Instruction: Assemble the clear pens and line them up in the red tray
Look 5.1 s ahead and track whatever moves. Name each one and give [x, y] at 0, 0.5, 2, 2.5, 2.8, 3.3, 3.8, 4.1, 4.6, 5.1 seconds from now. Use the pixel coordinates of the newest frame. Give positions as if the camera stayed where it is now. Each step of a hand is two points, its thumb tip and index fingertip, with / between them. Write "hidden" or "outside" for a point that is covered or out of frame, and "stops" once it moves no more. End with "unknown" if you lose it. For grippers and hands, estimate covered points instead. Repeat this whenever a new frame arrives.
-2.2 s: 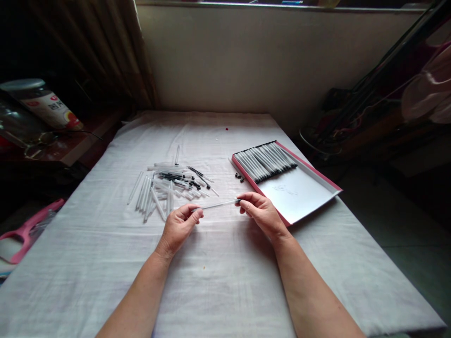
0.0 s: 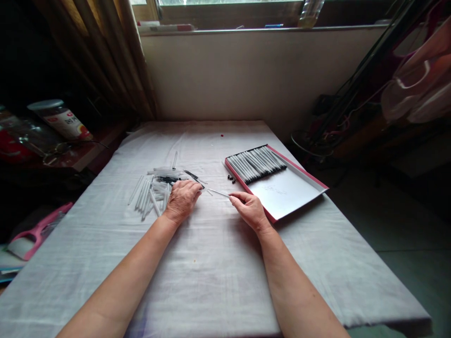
clear pen with black tip: [222, 194] [214, 205] [208, 210] [277, 152] [273, 150] [268, 150] hidden hidden hidden hidden
clear pen barrel: hidden hidden hidden hidden hidden hidden hidden [160, 193] [188, 200] [196, 202]
small pen end plug: hidden [193, 203] [197, 210] [266, 145] [266, 145] [265, 145] hidden hidden hidden hidden
left hand: [200, 193]/[203, 190] [193, 204]/[193, 202] [196, 210]/[199, 208] [195, 207]/[198, 204] [196, 209]/[199, 207] [195, 207]/[199, 207] [177, 200]/[185, 212] [164, 197]/[175, 209] [184, 208]/[187, 195] [187, 211]/[192, 204]
right hand: [230, 198]/[227, 197] [225, 205]/[221, 206] [217, 211]/[213, 213] [280, 159]/[281, 159] [276, 155]/[277, 155] [266, 152]/[265, 150] [191, 179]/[190, 178] [185, 179]/[186, 178] [202, 201]/[200, 201] [212, 194]/[213, 195]

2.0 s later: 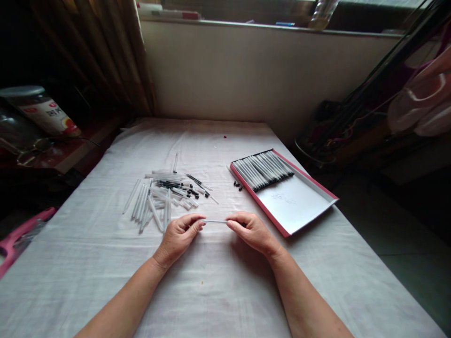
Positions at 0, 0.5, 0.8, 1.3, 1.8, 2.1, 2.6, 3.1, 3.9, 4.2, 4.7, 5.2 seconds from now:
clear pen with black tip: [216, 222] [287, 159] [281, 156] [277, 155] hidden hidden hidden hidden hidden hidden hidden hidden
clear pen barrel: hidden hidden hidden hidden hidden [163, 203] [194, 211] [202, 211] stops
thin black ink refill: hidden hidden hidden hidden hidden hidden hidden [210, 195] [238, 201] [236, 202] [207, 208] [206, 208]
small pen end plug: [204, 222] [275, 150] [274, 150] [273, 150] hidden hidden hidden hidden hidden hidden hidden hidden
left hand: [203, 222]/[205, 218] [201, 219]/[203, 213] [202, 220]/[204, 217] [202, 218]/[204, 217] [183, 212]/[190, 225] [168, 209]/[180, 221] [190, 220]/[193, 205] [193, 223]/[197, 214] [190, 222]/[197, 212] [192, 223]/[200, 214] [193, 222]/[195, 217] [193, 222]/[195, 216]
right hand: [227, 223]/[221, 225] [290, 166]/[290, 165] [284, 161]/[284, 161] [275, 157]/[273, 155] [194, 184]/[192, 182] [188, 183]/[188, 183] [210, 212]/[207, 212] [218, 202]/[218, 202] [266, 192]/[266, 193] [260, 193]/[259, 194] [226, 203]/[221, 193] [227, 195]/[218, 189]

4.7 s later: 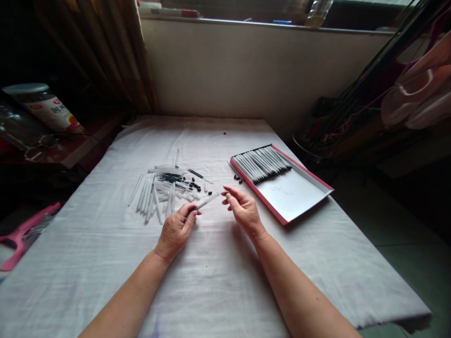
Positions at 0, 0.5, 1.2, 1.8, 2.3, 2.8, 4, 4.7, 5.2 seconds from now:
clear pen barrel: [206, 201] [206, 202] [205, 201] [211, 207] [213, 209] [216, 213] [214, 210] stops
thin black ink refill: [209, 199] [208, 200] [207, 199] [213, 206] [214, 209] [216, 213] [215, 210] stops
small black pen tip: [240, 182] [236, 186] [230, 191] [227, 202] [228, 205] [230, 210] [228, 208] [229, 207] [232, 204]
left hand: [196, 212]/[198, 208] [196, 212]/[198, 207] [196, 211]/[198, 206] [199, 215]/[201, 209] [200, 216]/[204, 210] [201, 218]/[207, 213] [201, 217]/[206, 212] [201, 218]/[206, 212] [201, 216]/[203, 209]
right hand: [227, 194]/[223, 185] [228, 188]/[219, 183] [228, 193]/[224, 191] [227, 203]/[226, 199] [228, 208]/[224, 206] [229, 205]/[233, 221] [229, 209]/[227, 211] [229, 209]/[229, 209] [231, 206]/[231, 204]

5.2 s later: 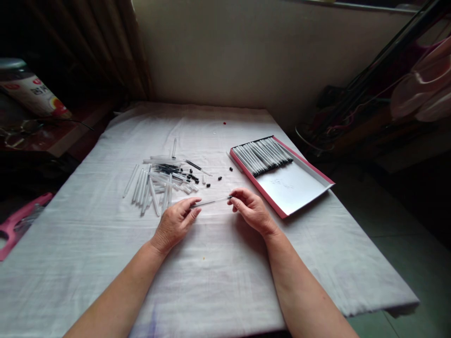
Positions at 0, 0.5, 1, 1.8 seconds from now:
clear pen barrel: [213, 201] [212, 201] [211, 202] [222, 187]
thin black ink refill: [214, 201] [213, 201] [211, 202] [222, 187]
left hand: [198, 209]/[201, 202] [196, 206]/[197, 205] [194, 205]/[193, 202] [192, 191]/[197, 184]
right hand: [230, 199]/[230, 197] [231, 199]/[231, 201] [227, 203]/[229, 206] [232, 196]/[227, 193]

